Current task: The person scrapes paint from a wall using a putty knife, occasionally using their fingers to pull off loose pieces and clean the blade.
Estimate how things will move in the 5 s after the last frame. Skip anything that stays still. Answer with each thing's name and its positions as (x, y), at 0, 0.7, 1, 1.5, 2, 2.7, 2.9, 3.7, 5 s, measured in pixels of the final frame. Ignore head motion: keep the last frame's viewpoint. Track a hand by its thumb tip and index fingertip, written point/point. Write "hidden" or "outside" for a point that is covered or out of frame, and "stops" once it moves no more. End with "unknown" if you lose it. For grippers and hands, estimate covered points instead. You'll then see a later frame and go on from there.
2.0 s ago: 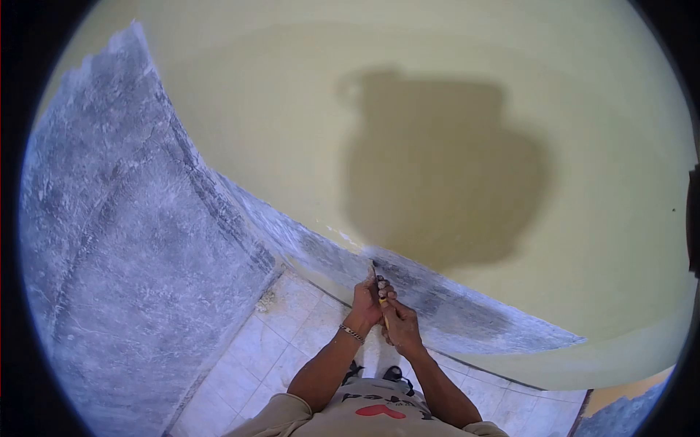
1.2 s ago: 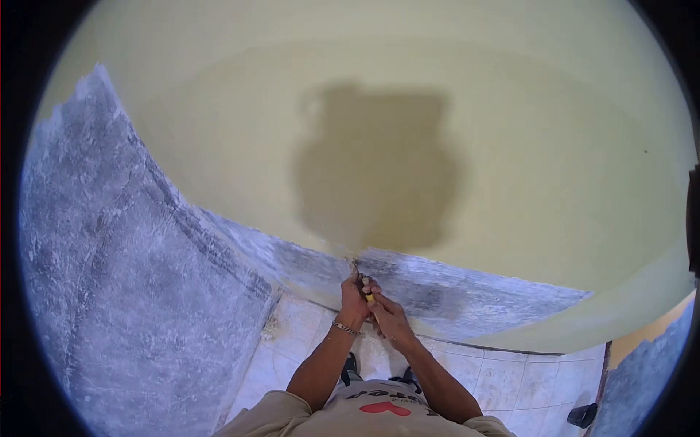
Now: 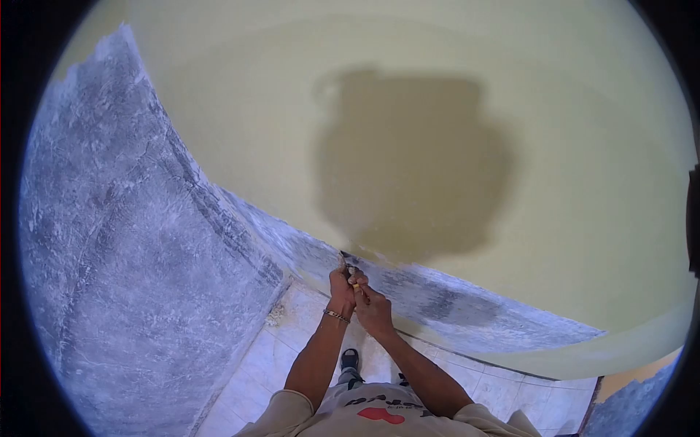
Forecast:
putty knife with yellow and black handle: (353, 279) (401, 304) (349, 274) (414, 309) (401, 304) (375, 287) (343, 270) (328, 259) (389, 296)
left hand: (344, 259)/(348, 272) (390, 279)/(397, 295) (341, 255)/(343, 265) (396, 276)/(409, 297) (387, 274)/(398, 292) (369, 269)/(372, 278) (333, 255)/(335, 265) (318, 245)/(320, 251) (377, 271)/(382, 284)
right hand: (358, 288)/(358, 285) (408, 314)/(406, 309) (356, 283)/(356, 278) (420, 321)/(417, 314) (406, 319)/(405, 311) (384, 301)/(383, 295) (348, 279)/(349, 273) (333, 266)/(333, 264) (395, 307)/(388, 303)

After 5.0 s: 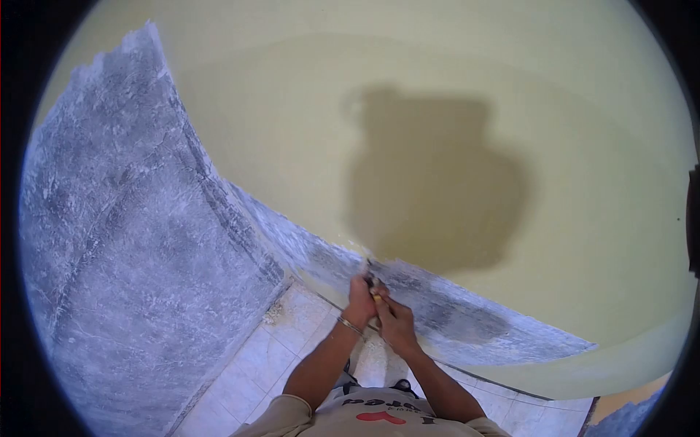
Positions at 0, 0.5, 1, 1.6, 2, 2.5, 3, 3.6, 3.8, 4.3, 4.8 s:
putty knife with yellow and black handle: (374, 291) (372, 289) (379, 297) (375, 293) (386, 295) (388, 295) (387, 296) (410, 303) (387, 288) (390, 287) (382, 287)
left hand: (366, 267)/(368, 279) (360, 260)/(367, 278) (370, 268)/(377, 287) (371, 271)/(373, 285) (373, 264)/(381, 281) (379, 269)/(385, 282) (381, 266)/(387, 279) (387, 264)/(401, 287) (385, 270)/(387, 282) (381, 263)/(386, 274) (371, 258)/(377, 268)
right hand: (378, 301)/(373, 297) (377, 304)/(371, 311) (381, 313)/(381, 307) (380, 306)/(378, 303) (388, 302)/(383, 314) (395, 307)/(390, 306) (397, 306)/(386, 307) (411, 312)/(402, 310) (401, 305)/(394, 303) (401, 298)/(394, 295) (390, 291)/(381, 296)

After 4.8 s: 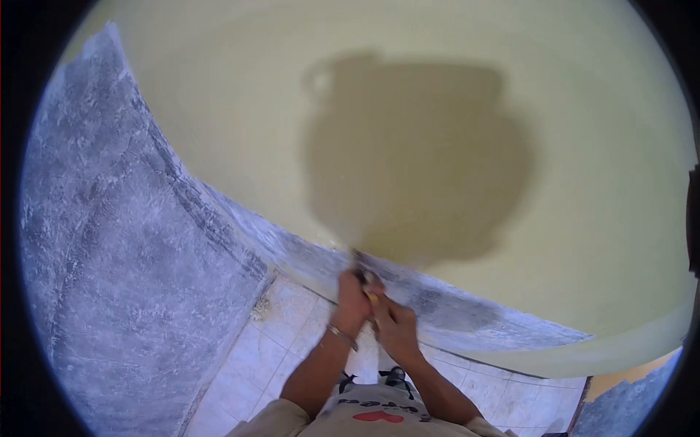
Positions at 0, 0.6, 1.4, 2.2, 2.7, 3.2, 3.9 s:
putty knife with yellow and black handle: (369, 290) (363, 287) (393, 304) (360, 292) (359, 291) (341, 279) (358, 319)
left hand: (355, 257)/(362, 268) (360, 268)/(363, 278) (384, 279)/(387, 289) (347, 256)/(351, 269) (347, 258)/(347, 270) (334, 254)/(336, 262) (309, 279)/(330, 277)
right hand: (378, 295)/(368, 300) (374, 301)/(370, 294) (401, 318)/(393, 315) (363, 304)/(362, 296) (358, 297)/(356, 293) (347, 291)/(341, 293) (371, 325)/(360, 327)

